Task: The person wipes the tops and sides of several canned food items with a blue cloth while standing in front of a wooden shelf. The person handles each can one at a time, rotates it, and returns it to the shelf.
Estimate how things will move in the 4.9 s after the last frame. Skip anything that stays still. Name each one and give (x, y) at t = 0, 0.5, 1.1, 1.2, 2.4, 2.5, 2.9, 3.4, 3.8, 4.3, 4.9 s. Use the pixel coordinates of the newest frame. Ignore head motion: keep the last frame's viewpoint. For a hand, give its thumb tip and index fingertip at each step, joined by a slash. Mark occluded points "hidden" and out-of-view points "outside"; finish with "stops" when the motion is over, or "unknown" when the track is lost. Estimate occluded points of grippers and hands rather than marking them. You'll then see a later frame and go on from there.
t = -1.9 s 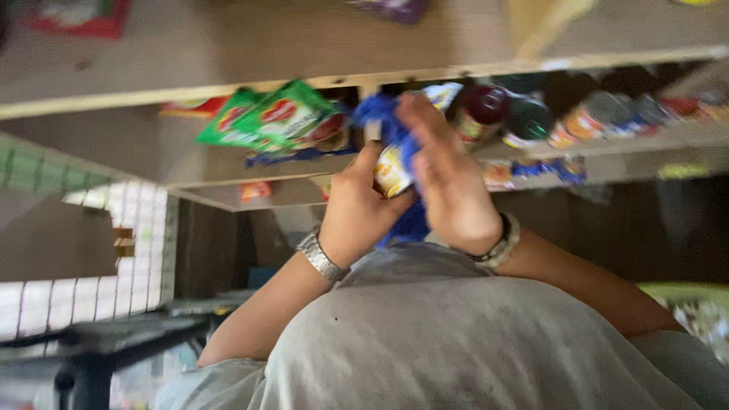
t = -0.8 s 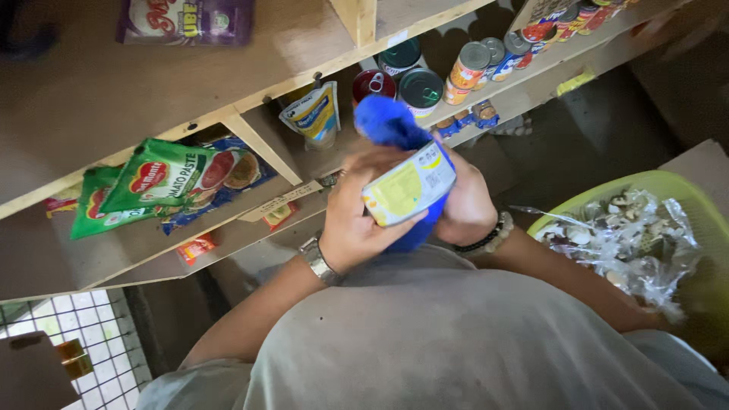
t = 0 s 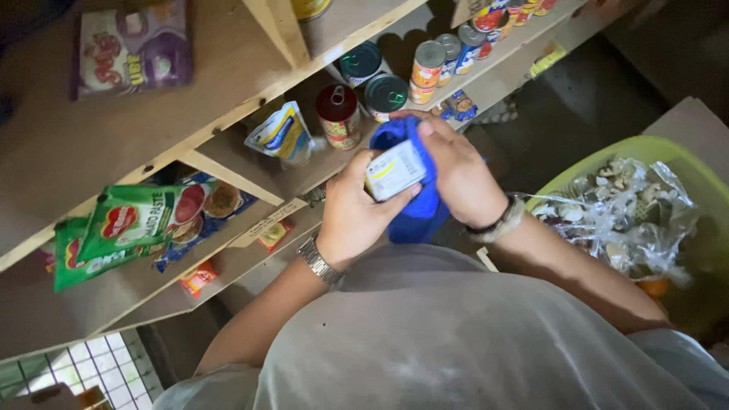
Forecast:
blue cloth: (421, 188) (400, 193) (405, 206) (402, 207) (420, 197) (420, 215) (405, 181) (384, 193) (325, 137) (343, 144) (370, 162)
short can with yellow and white label: (395, 171) (388, 178) (384, 176) (382, 175) (382, 189) (388, 184) (379, 172) (365, 181) (336, 183) (345, 178) (341, 164)
left hand: (413, 192)/(389, 164) (403, 188)/(388, 153) (397, 200)/(367, 147) (394, 191)/(377, 147) (396, 212)/(372, 145) (404, 208)/(374, 139) (394, 204)/(362, 137) (346, 158)/(374, 152) (306, 151)/(342, 136) (322, 144)/(356, 139) (303, 132)/(349, 130)
right hand: (418, 129)/(391, 117) (401, 160)/(392, 125) (413, 128)/(386, 133) (410, 129)/(385, 129) (398, 124)/(369, 127) (400, 116)/(367, 126) (413, 114)/(367, 119) (366, 115)/(359, 115) (336, 220)/(326, 156) (354, 211)/(335, 159) (390, 180)/(364, 161)

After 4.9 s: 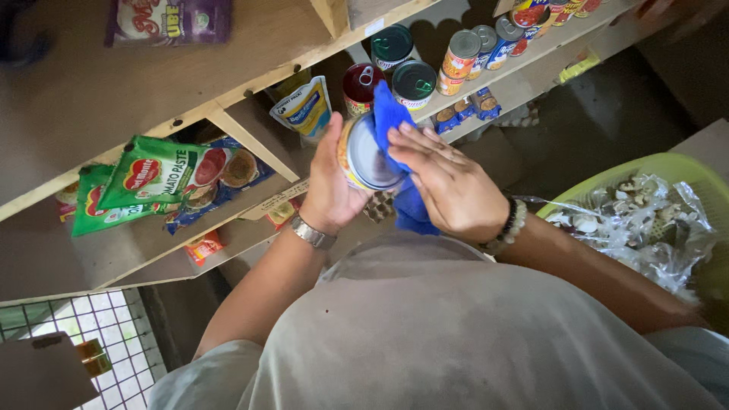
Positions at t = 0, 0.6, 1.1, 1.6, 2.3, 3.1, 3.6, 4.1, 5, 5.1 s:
blue cloth: (401, 154) (387, 163) (400, 168) (399, 166) (410, 185) (413, 179) (372, 176) (373, 174) (487, 160) (491, 154)
short can with yellow and white label: (369, 153) (372, 160) (360, 149) (374, 159) (380, 166) (373, 159) (366, 156) (371, 166) (440, 63) (435, 47)
left hand: (336, 115)/(382, 119) (341, 125)/(382, 129) (322, 122)/(359, 116) (340, 129)/(378, 127) (346, 138)/(383, 142) (333, 127)/(376, 125) (327, 126)/(371, 128) (343, 136)/(377, 142) (465, 79)/(420, 40) (458, 73)/(419, 21)
right hand: (418, 175)/(396, 152) (399, 171)/(380, 149) (409, 170)/(395, 152) (411, 147)/(396, 130) (409, 146)/(404, 132) (416, 151)/(406, 140) (382, 204)/(367, 197) (383, 198)/(369, 192) (505, 125)/(496, 114) (509, 123)/(497, 111)

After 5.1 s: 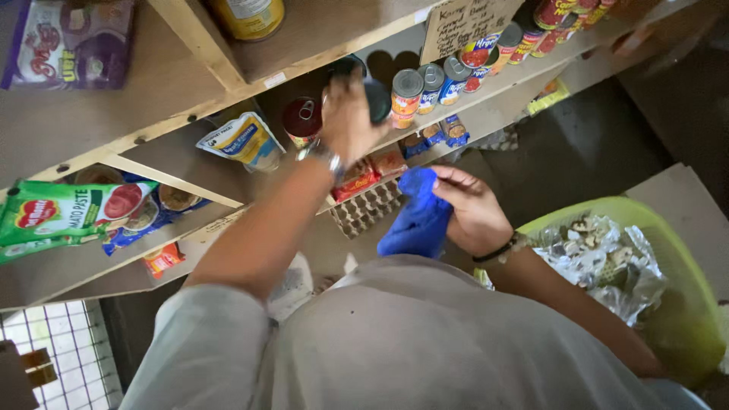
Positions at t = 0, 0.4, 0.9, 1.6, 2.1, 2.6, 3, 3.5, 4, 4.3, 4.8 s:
blue cloth: (418, 216) (434, 201) (429, 189) (429, 205) (418, 192) (302, 268) (285, 288) (274, 314) (275, 285) (257, 305) (287, 302)
short can with yellow and white label: (370, 100) (363, 72) (354, 78) (338, 89) stops
short can with silver lid and green pull tab: (370, 120) (370, 120) (370, 120) (366, 116) (382, 172) (337, 216) (323, 253) (312, 235) (310, 245) (308, 244) (296, 239)
left hand: (394, 127)/(355, 73) (368, 67)/(348, 25) (369, 80)/(352, 29) (389, 132)/(345, 92) (398, 206)/(365, 145) (327, 284)/(270, 205) (303, 326)/(242, 234) (290, 307)/(195, 249) (289, 317)/(191, 252) (278, 324)/(189, 254) (273, 321)/(159, 256)
right hand: (436, 186)/(425, 173) (450, 178)/(439, 171) (444, 166)/(435, 158) (448, 178)/(436, 169) (421, 152)/(417, 140) (326, 297)/(288, 282) (313, 299)/(285, 277) (315, 330)/(270, 320) (308, 295)/(278, 284) (292, 321)/(245, 314) (327, 313)/(284, 298)

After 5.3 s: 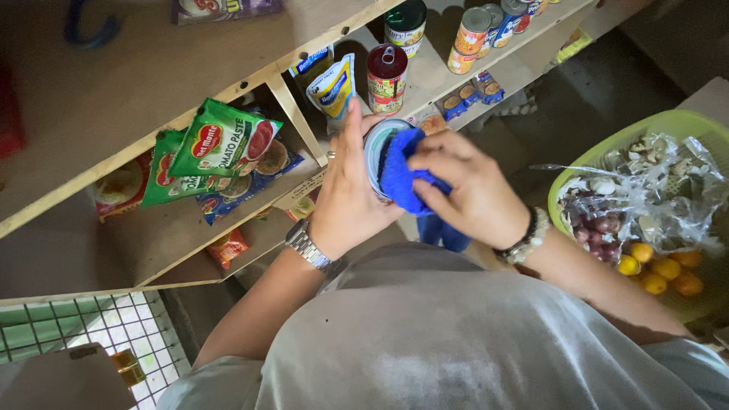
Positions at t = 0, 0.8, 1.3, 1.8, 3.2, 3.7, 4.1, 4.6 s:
blue cloth: (410, 177) (409, 181) (452, 197) (548, 234) outside (687, 328) (661, 299) (678, 324)
short can with silver lid and green pull tab: (391, 157) (384, 161) (434, 170) (543, 205) outside (667, 333) (640, 315) (669, 323)
left hand: (415, 190)/(350, 98) (412, 198)/(346, 98) (445, 210)/(415, 100) (536, 246)/(545, 125) (717, 382)/outside (642, 359)/outside (618, 347)/(689, 231) (639, 353)/outside
right hand: (422, 187)/(415, 167) (426, 186)/(414, 175) (471, 211)/(443, 187) (583, 248)/(555, 229) outside (686, 335)/(688, 323) (671, 300)/(685, 290) (674, 318)/(682, 308)

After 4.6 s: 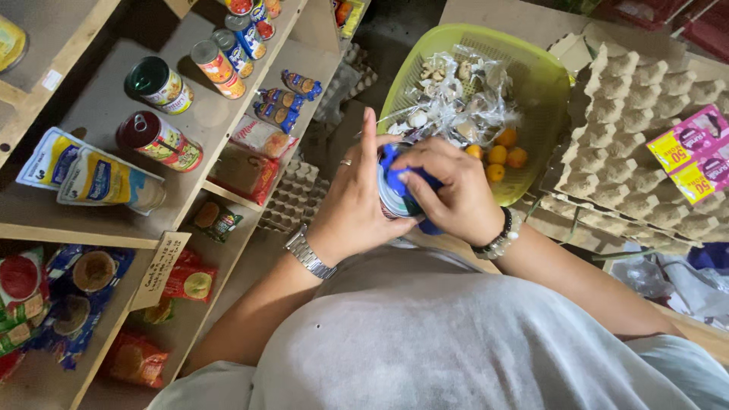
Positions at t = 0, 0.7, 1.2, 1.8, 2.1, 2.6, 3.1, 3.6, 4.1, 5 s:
blue cloth: (407, 182) (427, 172) (420, 182) (412, 181) (416, 169) (418, 172) (401, 191) (406, 182) (414, 146) (411, 137)
short can with silver lid and green pull tab: (398, 186) (410, 163) (410, 160) (404, 143) (403, 139) (398, 145) (402, 142) (387, 139) (395, 170) (402, 168)
left hand: (420, 218)/(365, 109) (427, 201)/(376, 90) (421, 203)/(381, 92) (396, 176)/(378, 84) (404, 186)/(380, 83) (408, 188)/(371, 78) (402, 174)/(369, 84) (394, 179)/(352, 76) (418, 206)/(362, 93) (422, 207)/(365, 89)
right hand: (403, 180)/(398, 170) (441, 180)/(431, 158) (433, 184)/(423, 168) (422, 171)/(417, 157) (431, 172)/(418, 153) (436, 178)/(420, 158) (405, 184)/(395, 178) (432, 186)/(410, 166) (432, 156)/(414, 139) (420, 152)/(408, 138)

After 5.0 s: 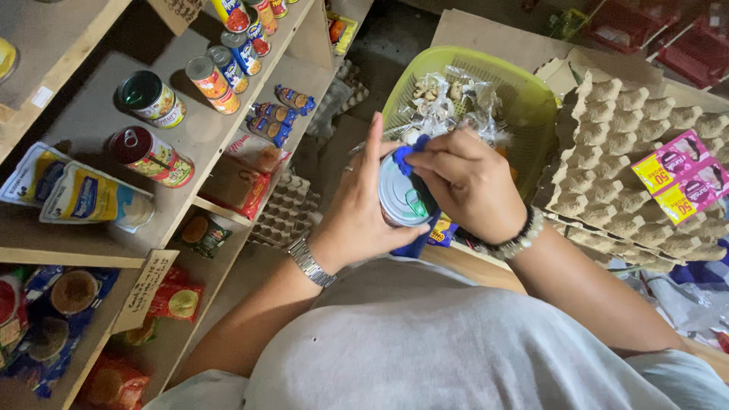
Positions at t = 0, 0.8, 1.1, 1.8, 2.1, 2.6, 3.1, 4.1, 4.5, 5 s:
blue cloth: (412, 159) (387, 202) (396, 166) (405, 194) (421, 172) (424, 179) (417, 215) (414, 186) (430, 180) (402, 211)
short can with silver lid and green pull tab: (404, 189) (385, 181) (391, 195) (406, 194) (411, 199) (410, 205) (406, 187) (415, 200) (410, 202) (392, 173)
left hand: (423, 227)/(370, 114) (404, 222)/(343, 116) (415, 228)/(354, 123) (420, 228)/(376, 126) (425, 236)/(380, 129) (426, 243)/(382, 136) (424, 221)/(371, 115) (434, 240)/(399, 128) (424, 238)/(388, 124) (414, 211)/(349, 111)
right hand: (421, 174)/(410, 161) (401, 221)/(389, 210) (409, 183)/(401, 169) (413, 212)/(406, 203) (428, 183)/(424, 173) (431, 194)/(426, 183) (431, 232)/(423, 219) (416, 212)/(414, 201) (437, 190)/(435, 180) (412, 216)/(406, 205)

